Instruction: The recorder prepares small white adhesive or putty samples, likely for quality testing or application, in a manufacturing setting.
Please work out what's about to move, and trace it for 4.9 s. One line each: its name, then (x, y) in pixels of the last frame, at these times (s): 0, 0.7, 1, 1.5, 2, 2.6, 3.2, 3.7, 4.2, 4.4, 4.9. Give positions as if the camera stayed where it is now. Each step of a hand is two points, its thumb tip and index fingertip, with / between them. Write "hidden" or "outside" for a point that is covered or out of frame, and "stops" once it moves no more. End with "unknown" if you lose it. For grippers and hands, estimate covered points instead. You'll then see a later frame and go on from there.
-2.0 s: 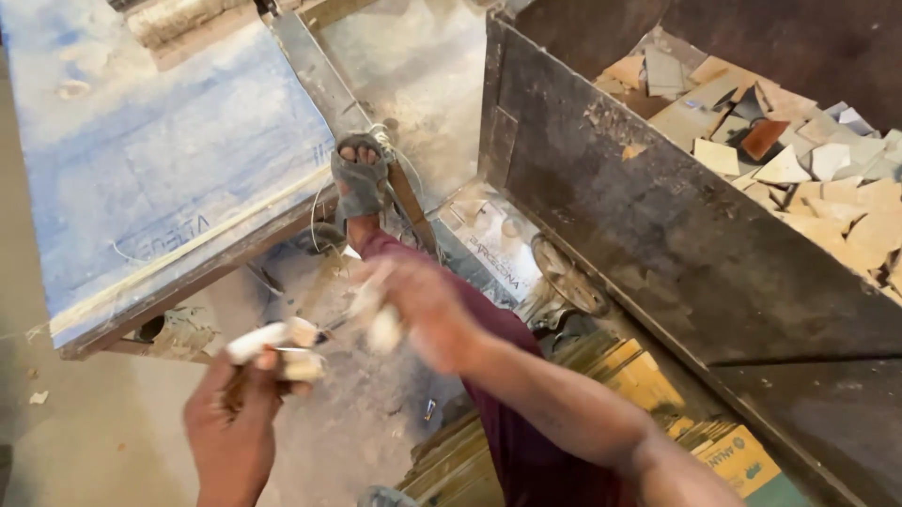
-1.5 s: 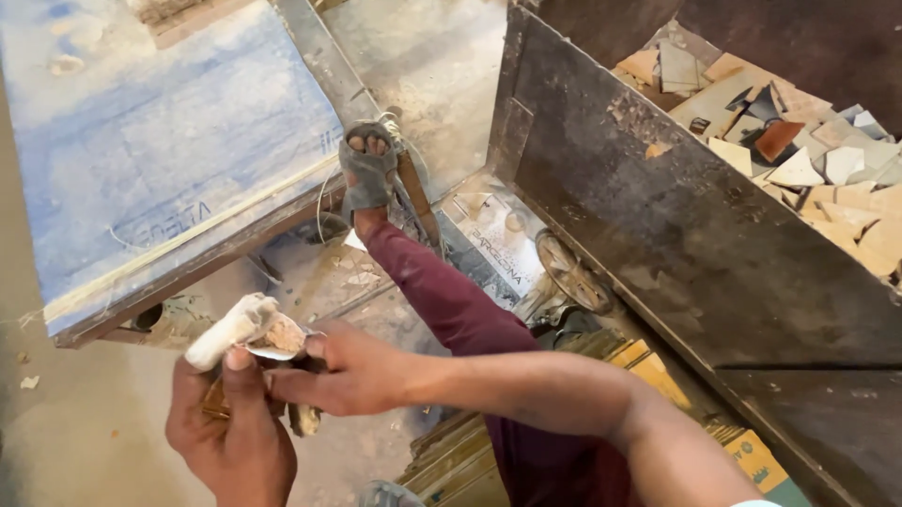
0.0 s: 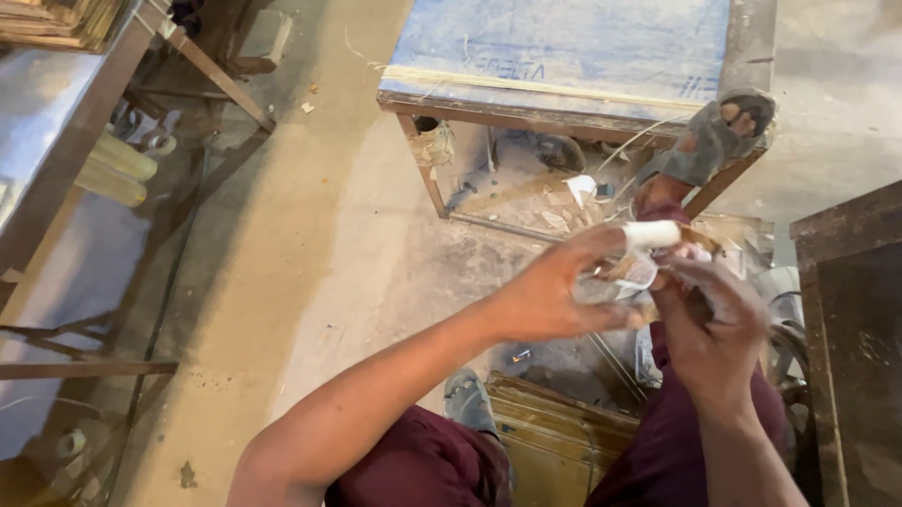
open dark foil pouch with white lining: (634, 272) (611, 288) (599, 271) (591, 258) (568, 239) (571, 245) (588, 278) (601, 283) (613, 287) (592, 273) (591, 271)
small red and gold sachet: hidden hidden (673, 269) (650, 297) (629, 273) (635, 283) (618, 311) (628, 305) (647, 295) (628, 286) (629, 278)
small red and gold sachet: hidden (711, 246) (722, 246) (669, 267) (636, 246) (651, 265) (666, 283) (696, 292) (707, 284) (771, 269) (695, 296)
left hand: (639, 315)/(653, 233) (639, 303)/(637, 253) (640, 281)/(630, 243) (636, 282)/(637, 249) (613, 254)/(608, 225) (622, 265)/(621, 244) (608, 307)/(610, 230) (618, 302)/(632, 225) (632, 296)/(643, 215) (615, 283)/(621, 215) (624, 272)/(614, 213)
right hand: (659, 279)/(665, 261) (679, 279)/(667, 253) (693, 272)/(682, 253) (663, 293)/(675, 228) (625, 297)/(648, 245) (654, 296)/(640, 275) (695, 271)/(673, 274) (662, 277)/(645, 282) (688, 267)/(667, 268) (734, 260)/(706, 270) (664, 276)/(646, 261)

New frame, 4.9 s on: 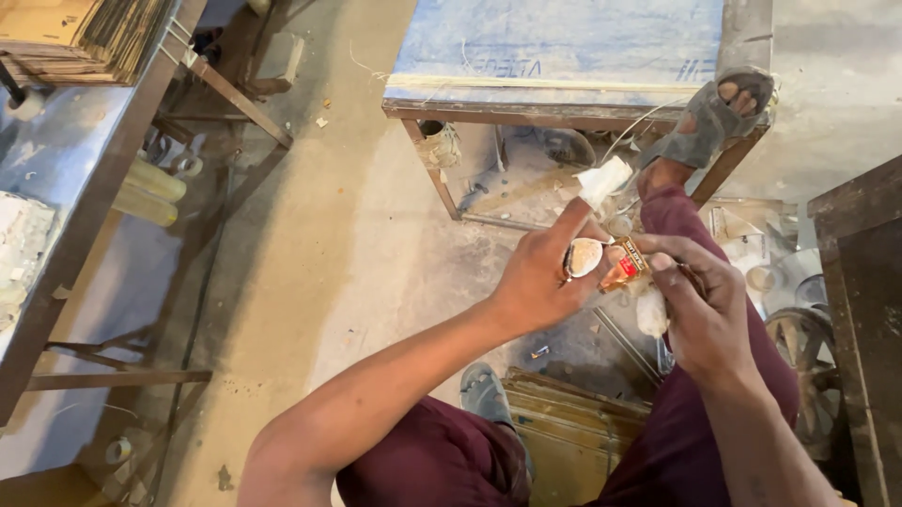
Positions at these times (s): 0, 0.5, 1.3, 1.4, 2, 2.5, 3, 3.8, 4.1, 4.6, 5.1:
open dark foil pouch with white lining: (584, 258) (577, 257) (581, 250) (579, 253) (559, 242) (572, 255) (580, 272) (544, 258) (509, 251) stops
small red and gold sachet: (623, 263) (612, 283) (615, 286) (619, 284) (653, 271) (635, 253) (640, 253) (589, 266) (557, 266) stops
small red and gold sachet: (691, 277) (672, 290) (670, 304) (672, 293) (707, 292) (714, 286) (701, 285) (633, 294) (609, 297) (601, 281) (603, 282)
left hand: (616, 257)/(602, 200) (615, 266)/(602, 248) (616, 259)/(620, 264) (617, 259)/(619, 260) (608, 260)/(599, 248) (613, 261)/(602, 241) (596, 273)/(604, 250) (576, 270)/(577, 258) (543, 270)/(550, 248) (539, 262)/(543, 238) (543, 266)/(547, 241)
right hand: (658, 259)/(640, 246) (629, 275)/(631, 265) (633, 277)/(636, 271) (627, 279)/(635, 270) (659, 274)/(662, 258) (670, 262)/(669, 251) (661, 257)/(658, 247) (619, 282)/(610, 267) (596, 292)/(592, 270) (578, 273)/(572, 255) (578, 267)/(566, 256)

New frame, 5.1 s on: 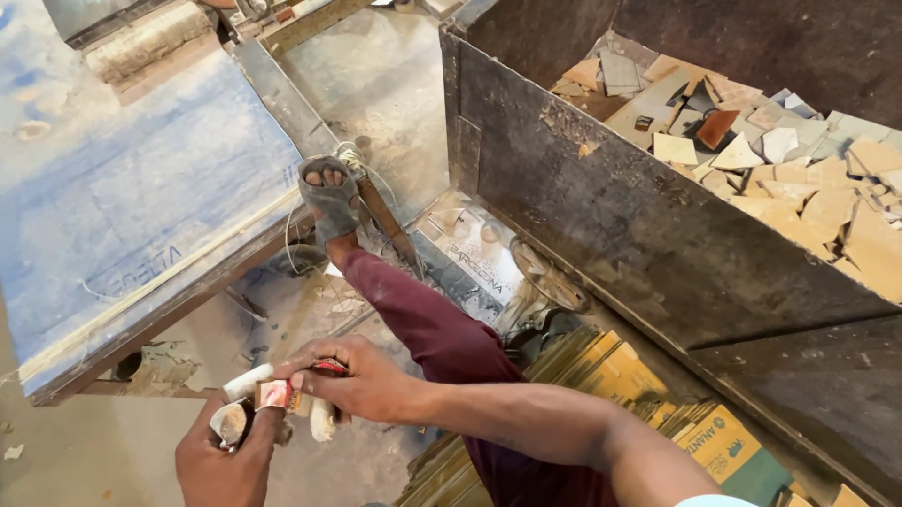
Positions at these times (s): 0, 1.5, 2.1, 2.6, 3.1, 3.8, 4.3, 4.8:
open dark foil pouch with white lining: (230, 422) (253, 389) (314, 363) (311, 365) (316, 362) (310, 373) (322, 362) (330, 366)
small red and gold sachet: (279, 396) (328, 321) (308, 341) (285, 370) (293, 363) (340, 306) (323, 342) (292, 371)
small red and gold sachet: (328, 368) (355, 310) (357, 329) (339, 377) (341, 369) (362, 291) (357, 317) hidden
left hand: (276, 401)/(264, 376) (283, 376)/(265, 345) (335, 363)/(317, 339) (339, 358)/(330, 340) (343, 361)/(326, 330) (338, 366)/(331, 350) (348, 359)/(332, 336) (353, 367)/(339, 335)
right hand: (296, 380)/(283, 377) (341, 314)/(323, 317) (322, 335)/(315, 324) (303, 355)/(282, 344) (314, 349)/(286, 336) (352, 304)/(337, 303) (326, 337)/(310, 325) (308, 362)/(296, 341)

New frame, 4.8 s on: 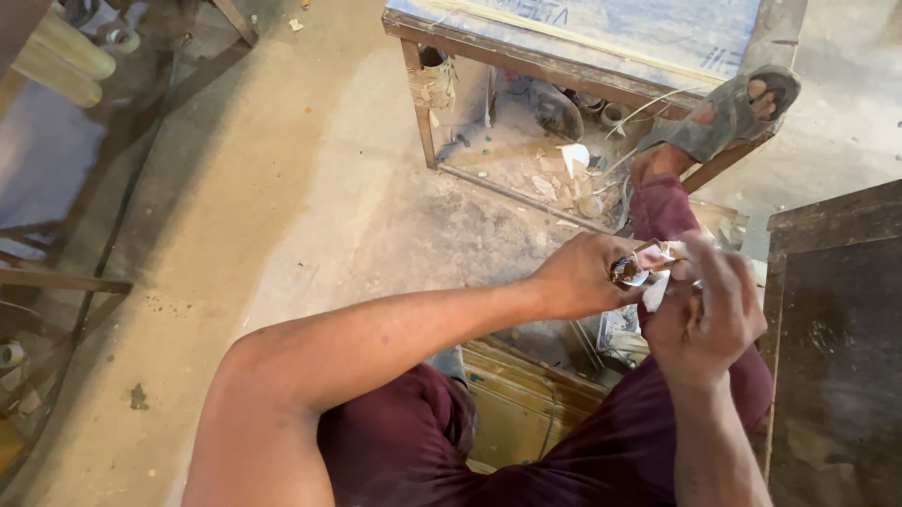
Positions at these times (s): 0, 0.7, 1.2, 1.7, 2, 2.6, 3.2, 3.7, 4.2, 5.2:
open dark foil pouch with white lining: (627, 272) (624, 269) (603, 217) (635, 250) (616, 228) (611, 242) (616, 230) (576, 191) (588, 209) (606, 235)
small red and gold sachet: hidden hidden (742, 275) (708, 276) (684, 251) (634, 287) (635, 286) (655, 265) (692, 258) (674, 263)
left hand: (650, 296)/(663, 263) (650, 292)/(656, 265) (640, 239)/(644, 222) (672, 277)/(670, 259) (661, 254)/(664, 237) (652, 268)/(645, 253) (654, 254)/(654, 249) (615, 204)/(602, 185) (635, 236)/(625, 225) (631, 254)/(644, 223)
right hand: (683, 266)/(697, 242) (677, 260)/(690, 237) (746, 250)/(705, 221) (711, 252)/(677, 226) (706, 253)/(694, 251) (654, 270)/(653, 267) (666, 272)/(668, 268) (674, 279)/(686, 265) (720, 268)/(722, 262) (693, 273)/(696, 260)

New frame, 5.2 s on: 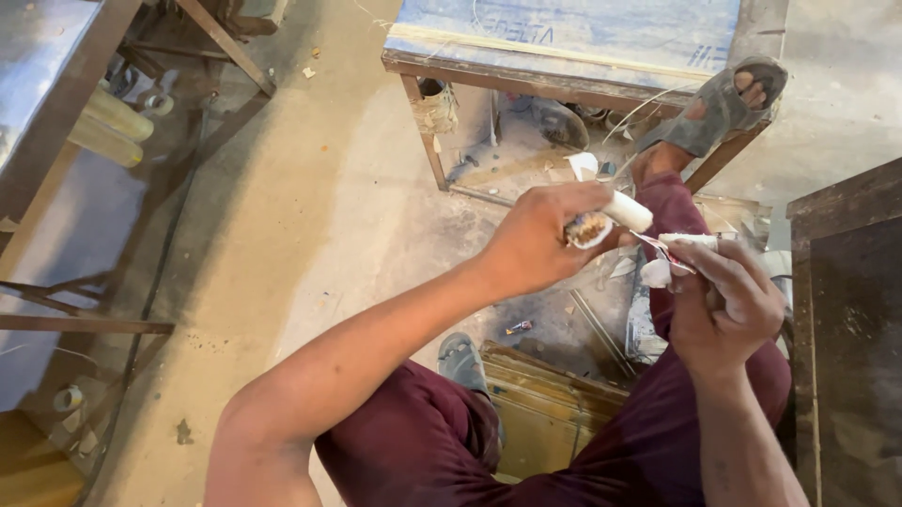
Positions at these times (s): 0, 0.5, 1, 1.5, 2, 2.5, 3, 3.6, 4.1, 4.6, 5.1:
open dark foil pouch with white lining: (588, 230) (599, 222) (594, 222) (594, 224) (598, 229) (593, 223) (597, 226) (599, 240) (602, 248) (597, 243) (590, 230)
small red and gold sachet: (660, 251) (648, 251) (639, 244) (635, 242) (638, 240) (639, 237) (645, 238) (638, 262) (642, 269) (631, 256) (622, 240)
left hand: (615, 246)/(623, 214) (642, 259)/(652, 223) (630, 250)/(647, 220) (629, 248)/(642, 198) (626, 244)/(623, 185) (630, 241)/(630, 185) (638, 237)/(631, 194) (632, 262)/(630, 197) (629, 282)/(642, 208) (623, 258)/(625, 195) (614, 239)/(619, 201)
right hand: (683, 259)/(683, 245) (672, 260)/(672, 243) (665, 263)/(666, 245) (654, 254)/(653, 231) (655, 253)/(657, 226) (652, 253)/(650, 222) (655, 255)/(656, 215) (658, 248)/(641, 245) (653, 251)/(640, 247) (653, 245)/(643, 227) (639, 253)/(638, 225)

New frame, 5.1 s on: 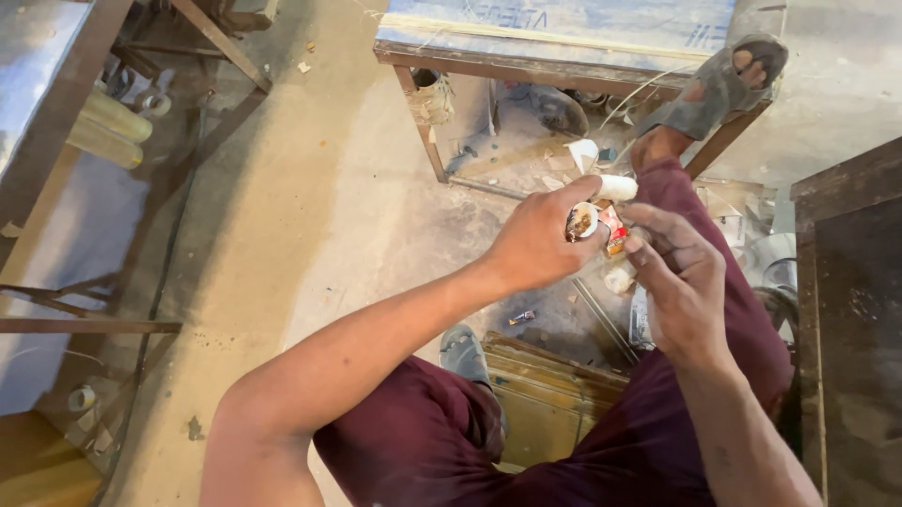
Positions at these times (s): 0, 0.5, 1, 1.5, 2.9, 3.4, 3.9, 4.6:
open dark foil pouch with white lining: (581, 221) (583, 221) (581, 218) (589, 224) (599, 238) stops
left hand: (605, 230)/(609, 192) (605, 226)/(609, 195) (608, 221)/(611, 193) (605, 228)/(609, 191) (622, 260)/(611, 235) (625, 265)/(614, 244) (629, 260)/(625, 237) (629, 264)/(626, 237)
right hand: (630, 243)/(629, 215) (627, 244)/(624, 220) (631, 242)/(621, 216) (626, 245)/(619, 224) (652, 232)/(653, 214) (643, 238)/(644, 229) (639, 243)/(641, 228) (642, 241)/(651, 218)

